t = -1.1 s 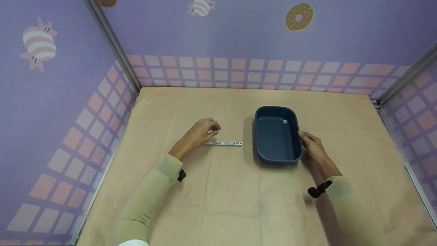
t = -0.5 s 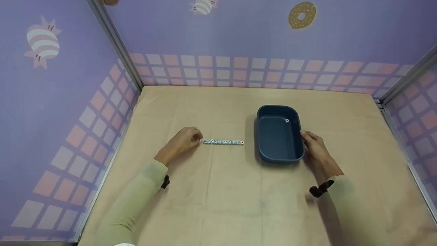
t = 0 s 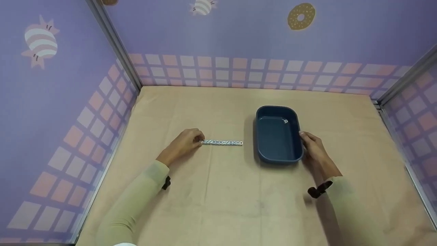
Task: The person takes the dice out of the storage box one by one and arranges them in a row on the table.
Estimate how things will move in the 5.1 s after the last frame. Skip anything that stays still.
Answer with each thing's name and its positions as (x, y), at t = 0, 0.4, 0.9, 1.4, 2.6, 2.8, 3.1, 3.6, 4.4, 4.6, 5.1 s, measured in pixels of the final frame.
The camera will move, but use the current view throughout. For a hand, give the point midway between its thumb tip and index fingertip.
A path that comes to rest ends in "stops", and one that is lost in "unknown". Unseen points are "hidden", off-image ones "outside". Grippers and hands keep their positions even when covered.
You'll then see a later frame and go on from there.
left hand: (201, 140) (202, 140) (211, 133) (254, 119) (289, 122) (289, 124) (289, 128) (286, 131) (270, 124) (249, 122) (208, 132)

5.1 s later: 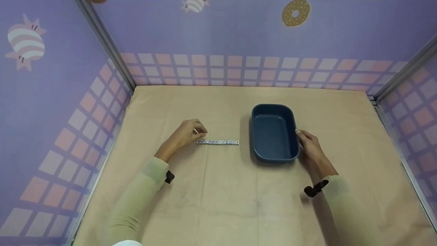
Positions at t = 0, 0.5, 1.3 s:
left hand: (204, 132) (192, 140) (195, 139)

